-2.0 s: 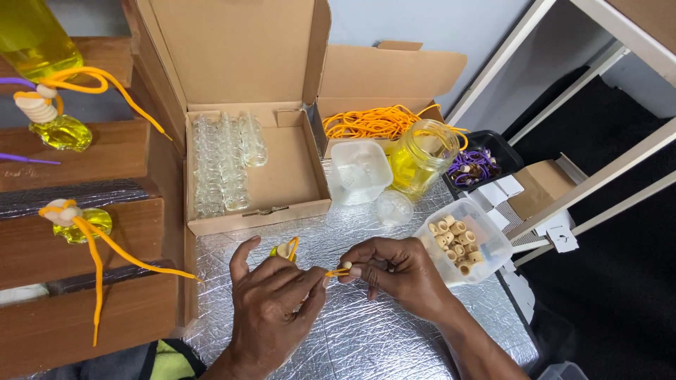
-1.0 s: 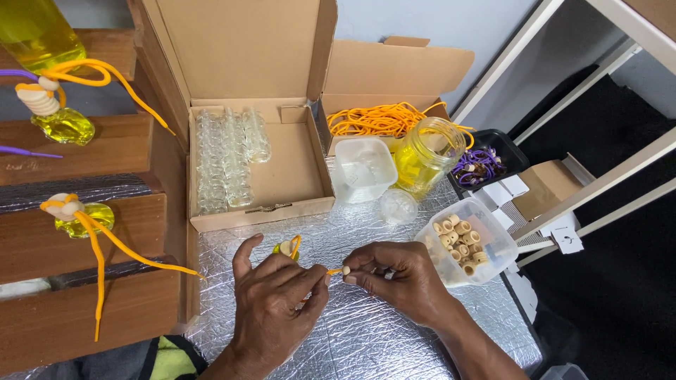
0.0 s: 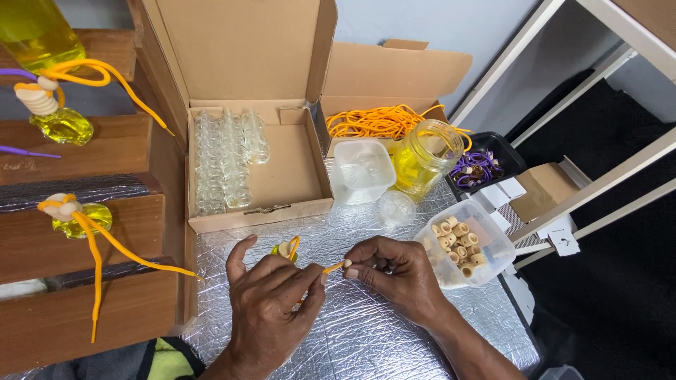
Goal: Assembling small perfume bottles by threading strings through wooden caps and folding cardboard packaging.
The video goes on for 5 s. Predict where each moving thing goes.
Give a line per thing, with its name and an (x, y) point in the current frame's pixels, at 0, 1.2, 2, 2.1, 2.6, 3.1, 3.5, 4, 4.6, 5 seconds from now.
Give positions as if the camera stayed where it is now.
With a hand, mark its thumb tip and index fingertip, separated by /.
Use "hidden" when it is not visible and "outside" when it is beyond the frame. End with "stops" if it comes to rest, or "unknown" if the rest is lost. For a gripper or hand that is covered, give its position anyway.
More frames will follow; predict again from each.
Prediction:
small yellow perfume bottle with wooden cap: (283, 252) (283, 252) (283, 252) (283, 252) (283, 252) (283, 252) (283, 252) (283, 252) (295, 270) (290, 269)
orange cord: (333, 268) (331, 267) (332, 269) (332, 270) (330, 272) (297, 245) (310, 294) (360, 266) (394, 259) (402, 256)
small wooden bead: (346, 263) (345, 261) (345, 262) (344, 263) (340, 267) (337, 277) (329, 272) (319, 267) (315, 259) (311, 254)
left hand: (320, 273)/(322, 278) (320, 274)/(323, 275) (322, 275)/(324, 275) (321, 274)/(323, 275) (319, 275)/(322, 278) (322, 277)/(337, 260) (346, 285)/(345, 286) (319, 265)/(325, 264) (317, 265)/(322, 254) (315, 257)/(320, 244)
right hand: (344, 273)/(346, 263) (345, 269)/(342, 263) (344, 271)/(344, 262) (342, 271)/(342, 262) (340, 278)/(342, 269) (339, 287)/(336, 278) (350, 291)/(346, 293) (409, 262)/(408, 276) (485, 255)/(474, 260) (509, 250)/(494, 259)

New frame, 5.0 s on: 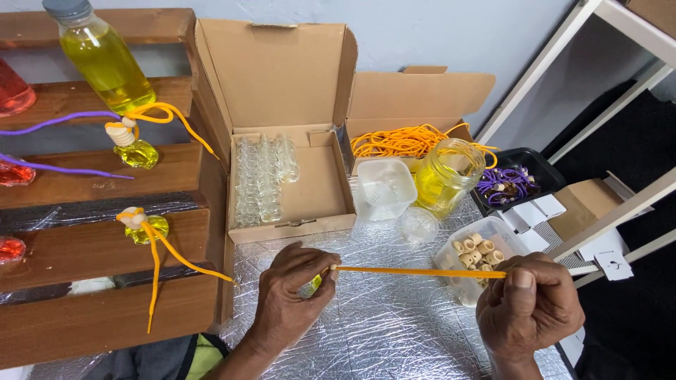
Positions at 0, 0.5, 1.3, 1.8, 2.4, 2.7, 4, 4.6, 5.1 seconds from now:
small yellow perfume bottle with wooden cap: (315, 281) (322, 282) (329, 281) stops
orange cord: (418, 271) (360, 279) (332, 279) (342, 282) (345, 272) (346, 267) (343, 272) stops
left hand: (337, 270)/(341, 258) (338, 282)/(343, 264) (351, 295)/(340, 276) (339, 284)/(323, 295) (337, 290)/(332, 281) (337, 293)/(333, 278) (338, 285)/(334, 279) stops
right hand: (525, 269)/(512, 278) (356, 279)/(354, 259) (330, 294)/(323, 274) (326, 284)/(353, 282) (338, 289)/(329, 282) (330, 298)/(326, 256) (330, 275)/(342, 277) (329, 275)/(347, 280) (335, 282)/(348, 277)

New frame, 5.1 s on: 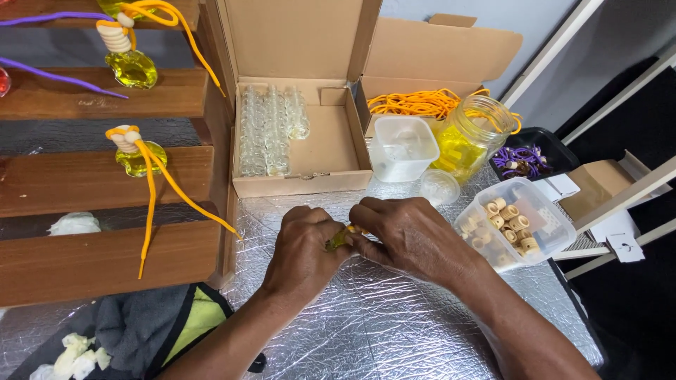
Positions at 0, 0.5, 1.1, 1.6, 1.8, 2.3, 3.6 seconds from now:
small yellow perfume bottle with wooden cap: (338, 241) (337, 238) (353, 239) (351, 230) (354, 234) (346, 233) (340, 227)
orange cord: (356, 228) (365, 226) (358, 222) (360, 210) hidden hidden hidden
left hand: (351, 246)/(348, 238) (348, 243)/(347, 229) (366, 255)/(361, 246) (363, 245)/(364, 241) (362, 247)/(365, 234) (363, 251)/(352, 235) (337, 240)/(336, 227)
right hand: (349, 237)/(362, 233) (347, 230)/(353, 222) (354, 206)/(360, 221) (372, 192)/(358, 193) (363, 223)/(344, 206) (352, 222)/(351, 226) (352, 214)/(351, 213)

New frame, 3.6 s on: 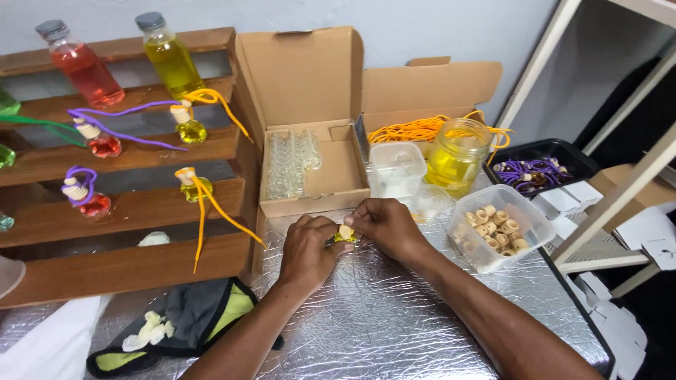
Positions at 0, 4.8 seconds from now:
right hand: (352, 223)/(352, 223) (359, 207)/(348, 204)

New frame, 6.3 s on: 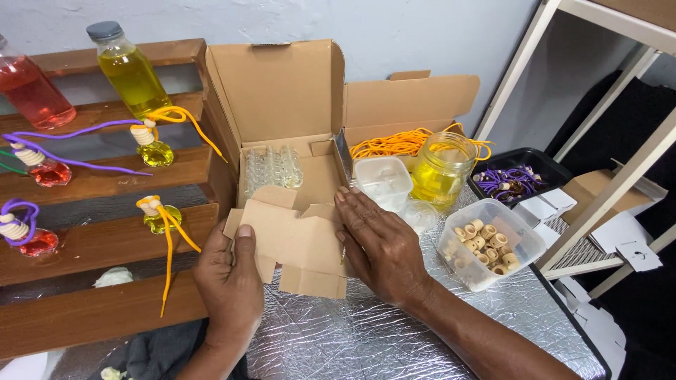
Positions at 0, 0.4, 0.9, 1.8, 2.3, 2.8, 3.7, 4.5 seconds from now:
small foldable cardboard box: (296, 243) (290, 238) (290, 231) (323, 251) (332, 263) (332, 289) (346, 285) (334, 266)
left hand: (245, 228)/(253, 214) (243, 228)/(252, 212) (249, 232)/(245, 202) (289, 251)/(287, 218) (298, 243)/(304, 221) (302, 248)/(300, 226) (307, 250)/(310, 224) (298, 239)/(299, 220)
right hand: (340, 230)/(337, 199) (307, 301)/(304, 251) (325, 261)/(318, 250) (383, 225)/(351, 225) (354, 228)/(372, 169) (363, 244)/(330, 242) (352, 223)/(342, 211) (361, 211)/(357, 208)

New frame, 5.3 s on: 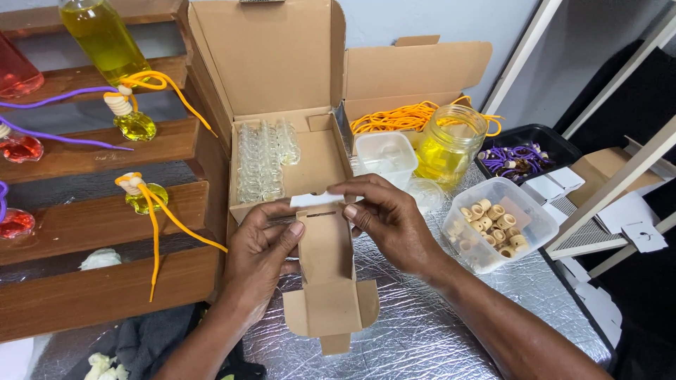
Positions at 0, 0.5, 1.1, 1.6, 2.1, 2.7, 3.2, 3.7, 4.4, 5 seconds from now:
small foldable cardboard box: (328, 269) (326, 272) (326, 280) (312, 278) (313, 275) (319, 274) (320, 274) (319, 274) (339, 292) (337, 302)
left hand: (302, 225)/(298, 209) (300, 225)/(296, 211) (304, 231)/(307, 213) (292, 232)/(295, 214) (289, 231)/(294, 212) (293, 224)/(300, 214) (290, 223)/(298, 215) (292, 226)/(296, 210) (307, 237)/(310, 218) (307, 248)/(307, 246)
right hand: (343, 208)/(331, 186) (339, 216)/(331, 196) (342, 228)/(330, 215) (346, 238)/(323, 205) (343, 220)/(330, 187) (344, 213)/(329, 203) (344, 208)/(330, 200) (339, 214)/(329, 205) (336, 217)/(324, 212) (339, 236)/(325, 236)

